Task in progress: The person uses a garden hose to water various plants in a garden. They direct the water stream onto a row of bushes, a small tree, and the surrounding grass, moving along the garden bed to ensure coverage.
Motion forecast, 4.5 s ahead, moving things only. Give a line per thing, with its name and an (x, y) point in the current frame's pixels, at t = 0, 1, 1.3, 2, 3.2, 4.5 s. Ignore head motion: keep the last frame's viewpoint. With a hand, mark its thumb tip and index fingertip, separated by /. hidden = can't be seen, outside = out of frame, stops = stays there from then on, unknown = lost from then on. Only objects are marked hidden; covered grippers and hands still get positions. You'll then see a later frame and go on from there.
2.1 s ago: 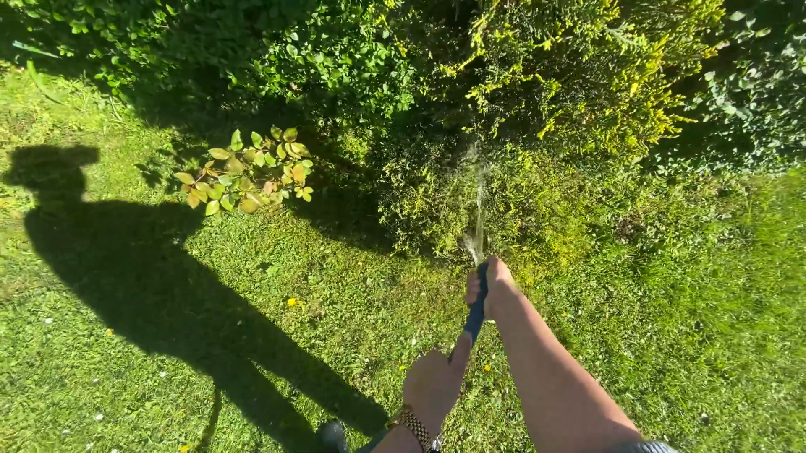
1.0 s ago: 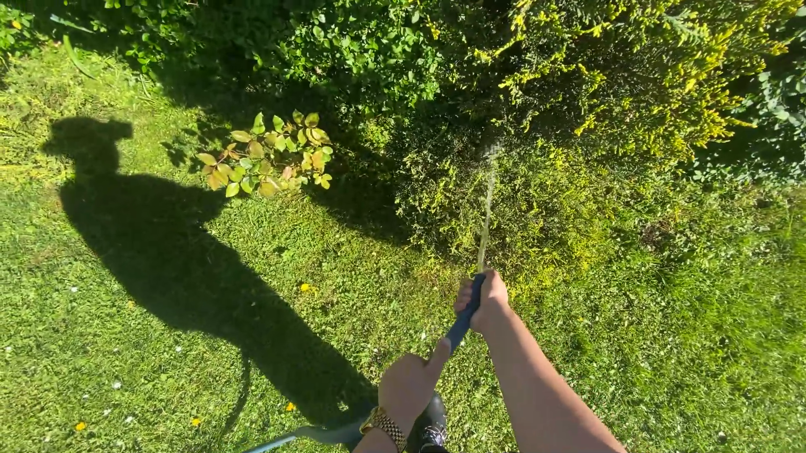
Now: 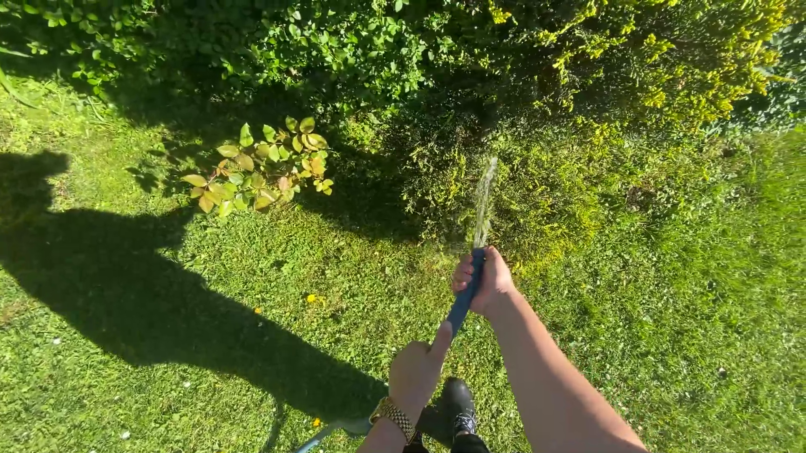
blue garden hose: (458, 312) (436, 308) (453, 312) (555, 319) (475, 313) (543, 337)
left hand: (448, 328)/(436, 373) (423, 318)/(418, 367) (444, 322)/(433, 372) (556, 330)/(546, 381) (471, 328)/(469, 377) (541, 350)/(531, 401)
right hand: (477, 247)/(474, 261) (461, 238)/(458, 255) (478, 249)/(476, 262) (555, 257)/(563, 270) (476, 246)/(476, 261) (542, 278)/(551, 287)

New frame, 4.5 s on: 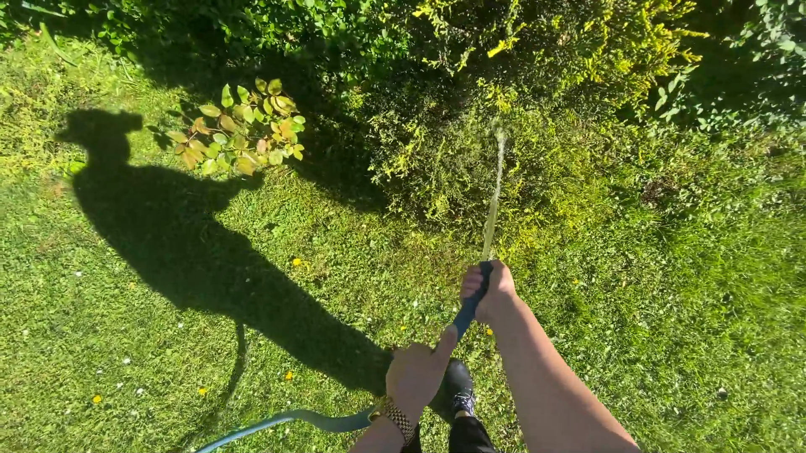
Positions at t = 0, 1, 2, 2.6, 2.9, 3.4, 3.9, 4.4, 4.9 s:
blue garden hose: (463, 320) (455, 321) (387, 303) (400, 305) (422, 312) (464, 323) (467, 328) (423, 317) (403, 316)
left hand: (453, 331)/(433, 379) (445, 332)/(429, 383) (375, 316)/(365, 365) (385, 322)/(379, 373) (409, 327)/(397, 378) (452, 339)/(437, 392) (457, 341)/(440, 394) (411, 332)/(398, 382) (391, 331)/(383, 380)
right hand: (483, 262)/(484, 271) (474, 261)/(472, 271) (406, 239)/(396, 251) (419, 240)/(409, 254) (438, 250)/(436, 259) (479, 262)/(479, 272) (482, 264)/(481, 275) (438, 257)/(435, 265) (417, 254)/(410, 265)

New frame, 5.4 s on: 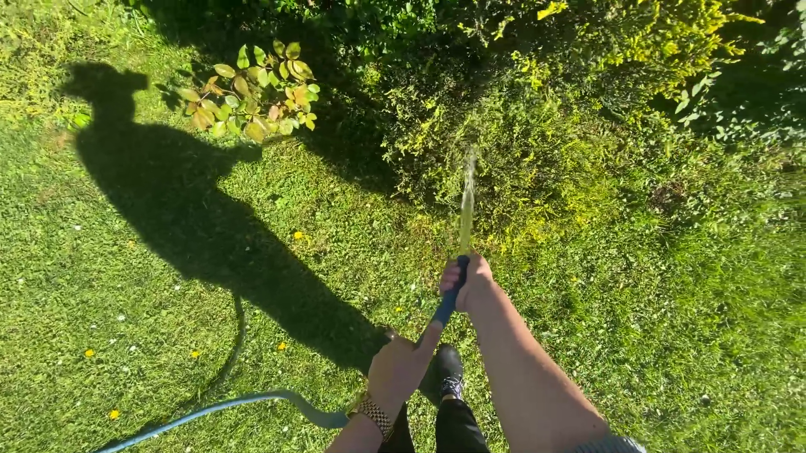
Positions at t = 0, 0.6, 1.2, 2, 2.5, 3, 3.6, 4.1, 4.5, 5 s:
blue garden hose: (445, 311) (501, 334) (477, 358) (502, 418) (636, 394) (680, 366) (702, 235) outside outside (799, 214)
left hand: (439, 326)/(419, 372) (499, 349)/(471, 392) (475, 374)/(453, 425) (501, 437)/outside (632, 405)/outside (675, 376)/(673, 425) (705, 260)/(703, 283) outside outside outside
right hand: (465, 252)/(459, 264) (520, 280)/(522, 290) (497, 294)/(494, 307) (515, 346)/(518, 362) (628, 322)/(644, 342) (667, 301)/(686, 316) (679, 180)/(700, 188) (744, 93)/(773, 96) (755, 86)/(787, 88) (700, 171)/(731, 179)

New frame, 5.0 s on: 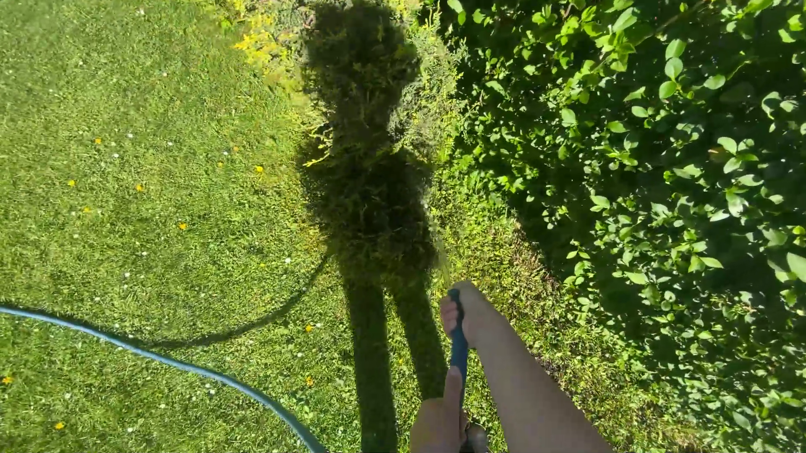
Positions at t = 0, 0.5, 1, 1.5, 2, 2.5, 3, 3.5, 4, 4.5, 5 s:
blue garden hose: (458, 355) (417, 365) (387, 318) (345, 266) (367, 280) (368, 290) (336, 256) (315, 221) (350, 237) (340, 286) (324, 310)
left hand: (455, 364)/(465, 429) (418, 402)/(419, 405) (365, 348)/(374, 423) (312, 308)/(328, 388) (347, 319)/(365, 390) (345, 323)/(360, 398) (293, 302)/(311, 377) (238, 296)/(277, 378) (293, 311)/(311, 411) (301, 342)/(317, 417) (278, 364)/(299, 446)
right hand: (455, 286)/(453, 298) (415, 288)/(410, 304) (399, 215)/(393, 239) (361, 143)/(346, 173) (373, 180)/(361, 206) (374, 195)/(368, 217) (358, 144)/(346, 168) (342, 72)/(327, 97) (373, 97)/(363, 119) (358, 162)/(347, 190) (349, 194)/(337, 219)

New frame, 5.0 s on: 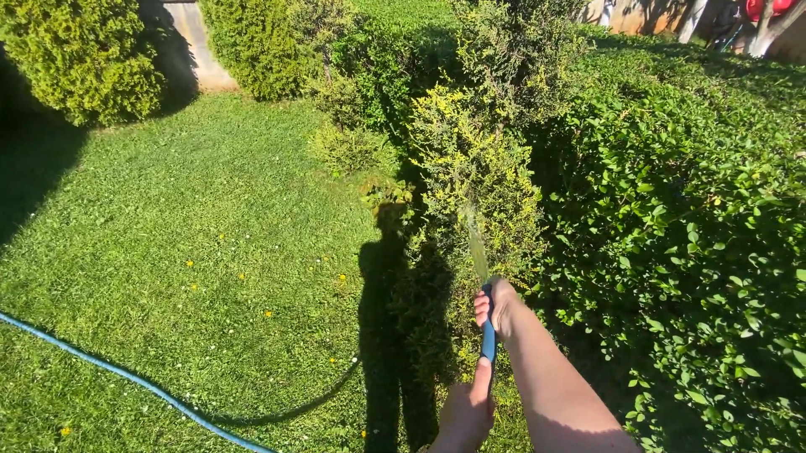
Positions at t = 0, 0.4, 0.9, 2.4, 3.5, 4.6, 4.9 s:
blue garden hose: (487, 344) (486, 328) (493, 262) (498, 360) (493, 438) outside outside
left hand: (485, 355)/(492, 415) (480, 340)/(481, 391) (487, 276)/(493, 336) (501, 370)/(510, 427) (499, 446)/outside outside outside
right hand: (488, 282)/(487, 293) (486, 260)/(483, 273) (494, 191)/(490, 203) (490, 305)/(489, 311) (482, 383)/(480, 393) (529, 422)/(533, 426) (548, 427)/(550, 436)

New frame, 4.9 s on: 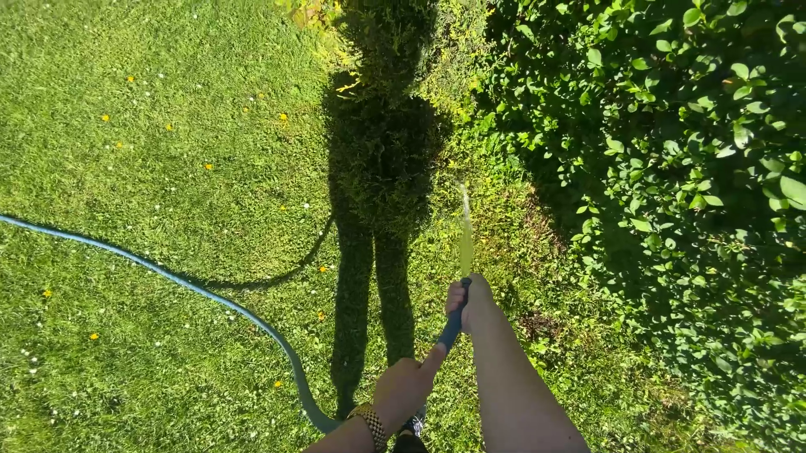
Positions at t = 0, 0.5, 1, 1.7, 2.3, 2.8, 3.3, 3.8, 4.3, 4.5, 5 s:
blue garden hose: (450, 332) (403, 352) (335, 365) (311, 360) (297, 331) (316, 316) (294, 237) (268, 214) (349, 299) (364, 334) (409, 410)
left hand: (443, 347)/(425, 392) (392, 363)/(379, 416) (327, 378)/(317, 435) (307, 369)/(313, 426) (282, 347)/(279, 414) (294, 332)/(288, 398) (254, 266)/(256, 329) (217, 249)/(230, 325) (332, 310)/(323, 371) (348, 341)/(329, 405) (388, 428)/outside
right hand: (467, 275)/(462, 286) (430, 289)/(418, 299) (356, 293)/(341, 308) (319, 282)/(305, 299) (325, 243)/(306, 262) (357, 220)/(333, 241) (345, 115)/(315, 144) (321, 66)/(283, 102) (392, 207)/(372, 229) (412, 250)/(396, 270) (471, 341)/(452, 356)

